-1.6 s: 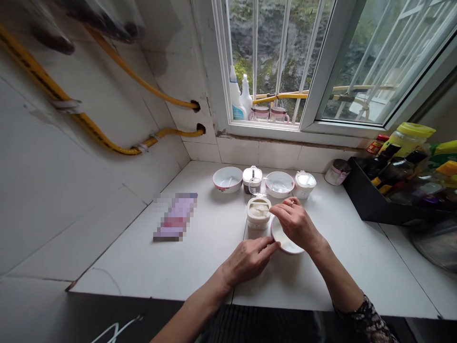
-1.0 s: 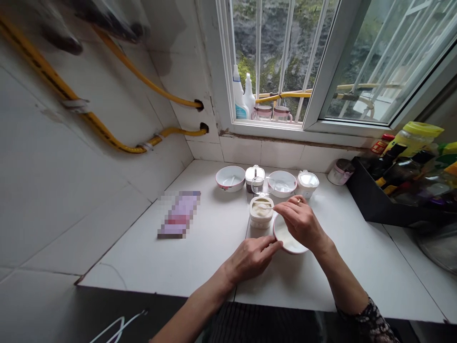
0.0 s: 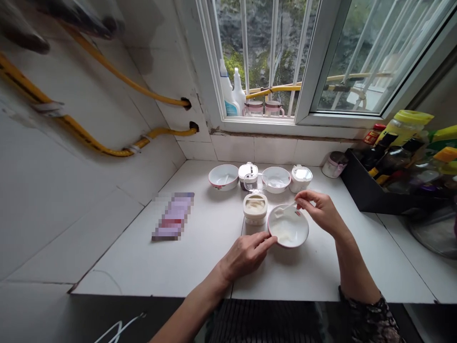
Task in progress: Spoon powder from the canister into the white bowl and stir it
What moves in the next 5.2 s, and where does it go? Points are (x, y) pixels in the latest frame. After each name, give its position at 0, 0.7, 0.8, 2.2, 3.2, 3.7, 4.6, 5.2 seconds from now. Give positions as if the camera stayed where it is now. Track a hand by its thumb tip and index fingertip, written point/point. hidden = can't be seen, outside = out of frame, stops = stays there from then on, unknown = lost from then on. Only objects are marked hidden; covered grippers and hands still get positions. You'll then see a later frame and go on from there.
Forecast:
small white plastic spoon: (286, 208) (282, 221) (282, 221) (269, 202) (285, 218) (288, 214) (276, 199) (285, 224)
right hand: (297, 199)/(294, 203) (290, 212)/(286, 218) (290, 211)/(287, 217) (285, 201)/(279, 202) (294, 209)/(291, 213) (296, 206)/(296, 208) (288, 195)/(286, 196) (290, 216)/(289, 221)

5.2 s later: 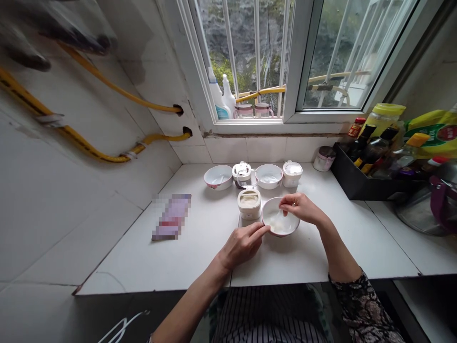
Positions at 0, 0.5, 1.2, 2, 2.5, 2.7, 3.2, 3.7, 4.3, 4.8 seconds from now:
small white plastic spoon: (277, 214) (280, 208) (280, 207) (256, 195) (281, 202) (278, 208) (276, 211) (275, 199) (269, 192) (285, 214)
right hand: (282, 207)/(281, 212) (286, 198)/(286, 202) (285, 197)/(286, 200) (268, 195)/(264, 199) (288, 192)/(288, 195) (285, 198)/(282, 203) (282, 200)/(281, 203) (284, 191)/(284, 193) (280, 187)/(277, 188) (289, 204)/(287, 211)

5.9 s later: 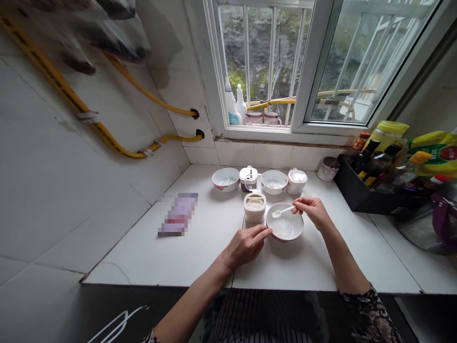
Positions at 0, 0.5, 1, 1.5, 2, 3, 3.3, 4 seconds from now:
small white plastic spoon: (284, 211) (264, 199) (281, 200) (279, 217) (282, 212) (274, 196) (284, 214) (283, 212)
right hand: (292, 203)/(292, 205) (276, 197)/(271, 200) (290, 193)/(289, 196) (284, 207)/(283, 214) (288, 203)/(289, 206) (286, 192)/(283, 194) (291, 204)/(290, 209) (289, 204)/(289, 206)

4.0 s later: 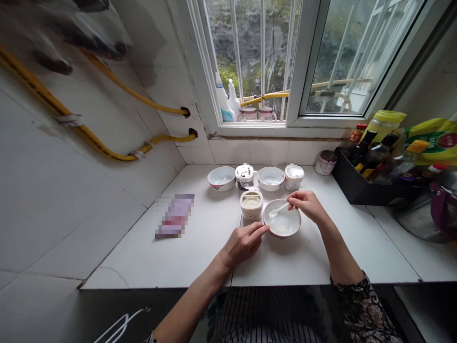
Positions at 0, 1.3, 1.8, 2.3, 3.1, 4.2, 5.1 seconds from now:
small white plastic spoon: (281, 209) (283, 204) (281, 212) (281, 207) (279, 210) (268, 192) (279, 212)
right hand: (286, 200)/(287, 202) (292, 193)/(292, 198) (286, 202)/(285, 208) (288, 197)/(288, 201) (285, 199)/(286, 203) (280, 187)/(278, 189) (286, 201)/(285, 207)

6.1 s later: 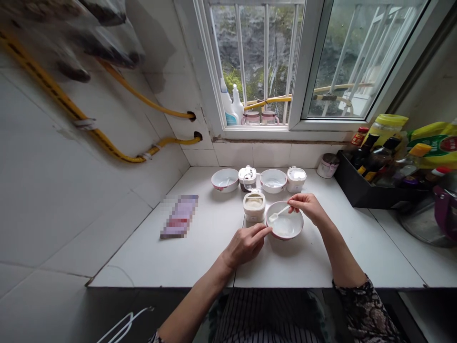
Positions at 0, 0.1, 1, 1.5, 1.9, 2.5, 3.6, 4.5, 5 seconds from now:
small white plastic spoon: (281, 212) (281, 209) (279, 196) (278, 217) (283, 209) (283, 208) (281, 203) (279, 194) (287, 217)
right hand: (287, 201)/(288, 205) (288, 199)/(288, 203) (290, 190)/(289, 191) (284, 207)/(283, 213) (290, 199)/(290, 203) (290, 200)/(290, 203) (288, 195)/(289, 198) (290, 188)/(289, 190) (291, 212)/(290, 218)

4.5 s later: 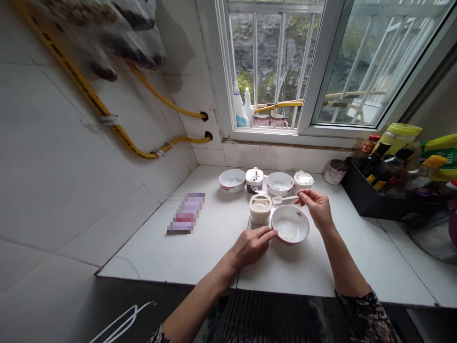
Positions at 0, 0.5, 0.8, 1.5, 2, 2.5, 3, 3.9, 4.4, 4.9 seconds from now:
small white plastic spoon: (286, 198) (293, 222) (292, 221) (287, 220) (289, 216) (290, 211) (268, 202) (285, 220) (287, 216) (284, 199)
right hand: (298, 192)/(296, 195) (297, 216)/(296, 223) (298, 212)/(296, 218) (293, 209)/(293, 214) (296, 207)/(296, 210) (296, 202)/(297, 206) (278, 204)/(272, 205) (291, 210)/(289, 215) (293, 206)/(294, 209) (295, 193)/(294, 196)

